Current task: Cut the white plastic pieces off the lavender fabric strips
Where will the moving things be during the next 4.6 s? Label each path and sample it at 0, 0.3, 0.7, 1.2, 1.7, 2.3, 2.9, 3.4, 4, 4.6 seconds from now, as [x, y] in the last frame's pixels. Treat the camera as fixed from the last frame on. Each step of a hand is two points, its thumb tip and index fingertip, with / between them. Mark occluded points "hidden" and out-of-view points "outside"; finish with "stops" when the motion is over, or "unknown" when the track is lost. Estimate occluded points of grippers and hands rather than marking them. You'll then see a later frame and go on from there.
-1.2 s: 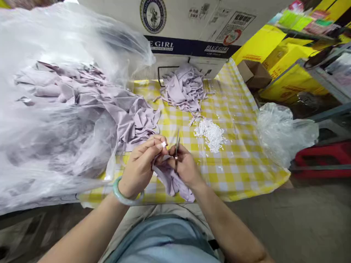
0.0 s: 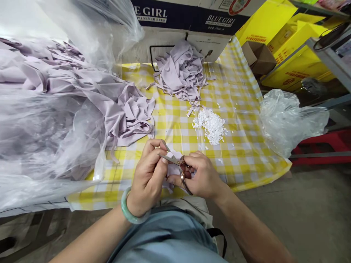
metal scissors: [180, 166] [182, 164] [199, 145] [210, 144] [200, 155] [212, 159] [176, 163] [176, 155] [182, 147] [181, 160]
lavender fabric piece with straps: [172, 172] [174, 175] [187, 174] [181, 170] [179, 159] [181, 162] [170, 157] [176, 169] [168, 160] [166, 170]
left hand: [165, 156]/[172, 166] [169, 155]/[174, 167] [193, 136]/[197, 144] [181, 126]/[185, 133] [175, 181]/[171, 178] [161, 182]/[159, 189] [160, 184]/[164, 175] [154, 175]/[155, 183] [163, 177]/[171, 181] [157, 152]/[163, 162]
right hand: [166, 176]/[188, 175] [170, 173]/[192, 175] [193, 152]/[205, 160] [196, 146]/[201, 143] [188, 160]/[196, 158] [198, 164]/[205, 163] [176, 171]/[172, 166] [179, 159]/[175, 158] [168, 155]/[175, 151] [164, 174]/[174, 163]

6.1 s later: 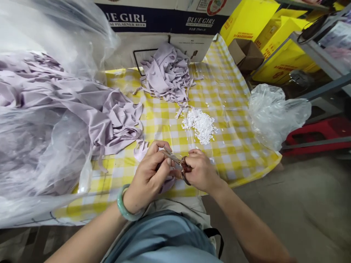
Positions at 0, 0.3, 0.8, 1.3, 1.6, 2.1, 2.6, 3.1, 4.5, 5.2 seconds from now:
metal scissors: [180, 163] [202, 149] [165, 111] [158, 109] [164, 129] [137, 116] [169, 204] [128, 159] [162, 145] [166, 111]
lavender fabric piece with straps: [166, 178] [163, 177] [156, 118] [163, 64] stops
lavender fabric piece with straps: hidden hidden hidden hidden hidden [110, 123] [108, 145] [106, 162] [130, 161] [133, 154]
left hand: [171, 158]/[176, 168] [175, 154]/[173, 164] [149, 115]/[155, 105] [168, 112]/[176, 111] [169, 132]/[171, 119] [123, 143]/[125, 140] [137, 155]/[146, 153] [145, 200]/[147, 191] [124, 177]/[130, 176] [130, 165]/[135, 166]
right hand: [170, 170]/[188, 175] [189, 156]/[199, 156] [156, 122]/[159, 116] [163, 126]/[158, 124] [158, 140]/[157, 135] [141, 128]/[142, 122] [159, 220]/[164, 213] [122, 174]/[128, 163] [142, 168]/[154, 160] [148, 135]/[162, 124]

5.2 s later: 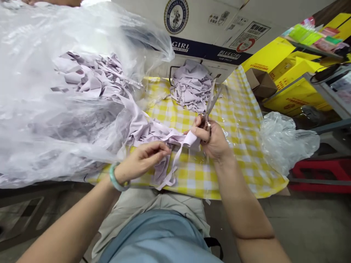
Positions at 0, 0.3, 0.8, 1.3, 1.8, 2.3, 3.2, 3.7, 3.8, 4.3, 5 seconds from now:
metal scissors: [206, 116] [209, 117] [206, 121] [181, 138] [187, 166] [187, 168] [212, 165] [234, 159] [242, 162] [263, 174] [244, 170]
lavender fabric piece with straps: [171, 143] [175, 140] [178, 145] [171, 148] [176, 145] [179, 146] [181, 144] [182, 144] [199, 160] [210, 159] [205, 158]
lavender fabric piece with straps: hidden hidden hidden hidden hidden hidden hidden [157, 132] [157, 132] [150, 144] [147, 139]
left hand: [166, 151]/[167, 154] [188, 154]/[188, 148] [191, 158]/[193, 162] [177, 145]/[181, 156] [177, 154]/[178, 167] [180, 157]/[181, 169] [210, 151]/[210, 161] [228, 169]/[232, 172] [203, 156]/[205, 153] [132, 109]/[134, 106] [190, 147]/[194, 144]
right hand: [191, 130]/[199, 125] [193, 132]/[199, 126] [191, 141]/[196, 133] [170, 149]/[172, 145] [180, 179]/[193, 174] [180, 180]/[194, 178] [202, 170]/[217, 178] [216, 164]/[220, 161] [220, 163]/[227, 163] [241, 172]/[250, 173] [226, 173]/[230, 169]

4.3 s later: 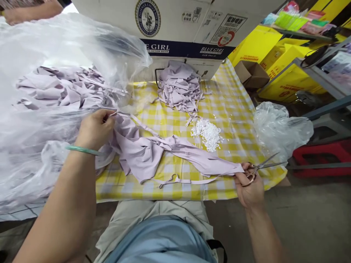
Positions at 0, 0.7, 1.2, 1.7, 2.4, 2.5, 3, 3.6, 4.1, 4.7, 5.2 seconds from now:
metal scissors: [256, 169] [235, 166] [193, 141] [185, 147] [182, 163] [183, 163] [183, 164] [185, 164] [209, 149] [217, 45] [154, 132]
lavender fabric piece with straps: [202, 159] [196, 158] [177, 151] [171, 149] [174, 167] [175, 168] [175, 168] [177, 168] [187, 176] [180, 87] [177, 79]
left hand: [113, 119]/[117, 114] [180, 150]/[184, 146] [180, 162]/[182, 164] [176, 159]/[179, 165] [169, 152]/[174, 162] [170, 153]/[175, 163] [171, 158]/[177, 166] [176, 158]/[182, 165] [193, 143]/[193, 152] [171, 44]/[175, 59] [136, 142]/[141, 140]
right hand: [233, 169]/[243, 169] [218, 172]/[222, 167] [184, 146]/[188, 144] [171, 152]/[178, 146] [172, 176]/[188, 169] [171, 177]/[188, 171] [173, 177]/[190, 173] [177, 173]/[194, 174] [198, 152]/[204, 156] [200, 59]/[207, 56] [155, 139]/[157, 136]

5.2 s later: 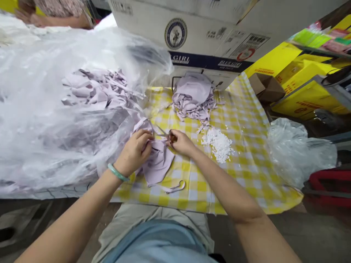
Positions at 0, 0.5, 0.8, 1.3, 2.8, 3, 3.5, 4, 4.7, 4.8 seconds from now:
metal scissors: [167, 136] [177, 218] [175, 211] [152, 162] [185, 171] [186, 172] [187, 172] [213, 166] [208, 159] [201, 158]
lavender fabric piece with straps: [156, 159] [149, 158] [145, 160] [134, 174] [172, 152] [171, 151] [173, 151] [183, 152] [178, 169] [180, 166]
left hand: [152, 144]/[155, 143] [164, 194]/[167, 200] [144, 181]/[147, 179] [134, 208]/[148, 205] [176, 160]/[178, 172] [177, 161]/[180, 173] [180, 164]/[183, 174] [210, 154]/[210, 164] [184, 145]/[186, 147] [185, 143]/[187, 145]
right hand: [167, 142]/[170, 140] [167, 218]/[174, 217] [160, 228]/[168, 217] [150, 167]/[143, 168] [173, 184]/[190, 180] [174, 183]/[193, 182] [175, 180]/[194, 183] [202, 169]/[214, 181] [195, 157]/[200, 160] [189, 156]/[193, 153]

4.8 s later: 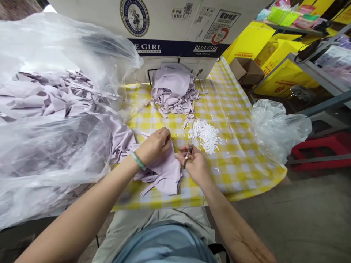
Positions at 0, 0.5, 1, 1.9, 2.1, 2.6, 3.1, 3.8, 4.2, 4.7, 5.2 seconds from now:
metal scissors: [188, 154] [173, 146] [188, 167] [165, 146] [150, 149] [170, 166] [168, 174] [174, 172] [204, 166] [178, 172] [182, 168]
lavender fabric piece with straps: [164, 168] [156, 175] [156, 171] [157, 179] [156, 183] [151, 180] [156, 176] [164, 173] [162, 167] [162, 172] [155, 179]
left hand: [169, 142]/[172, 143] [152, 178]/[151, 177] [162, 180]/[161, 183] [147, 183]/[155, 191] [149, 180]/[153, 187] [144, 164]/[150, 175] [153, 172]/[155, 183] [164, 170]/[167, 178] [204, 157]/[203, 167] [153, 182]/[154, 182] [145, 181]/[155, 182]
right hand: [175, 154]/[179, 150] [155, 158]/[158, 156] [172, 169]/[176, 163] [152, 164]/[151, 159] [141, 165]/[144, 160] [154, 184]/[166, 175] [155, 192]/[176, 184] [165, 185]/[185, 184] [195, 172]/[210, 180] [167, 193]/[172, 174] [169, 175]/[170, 167]

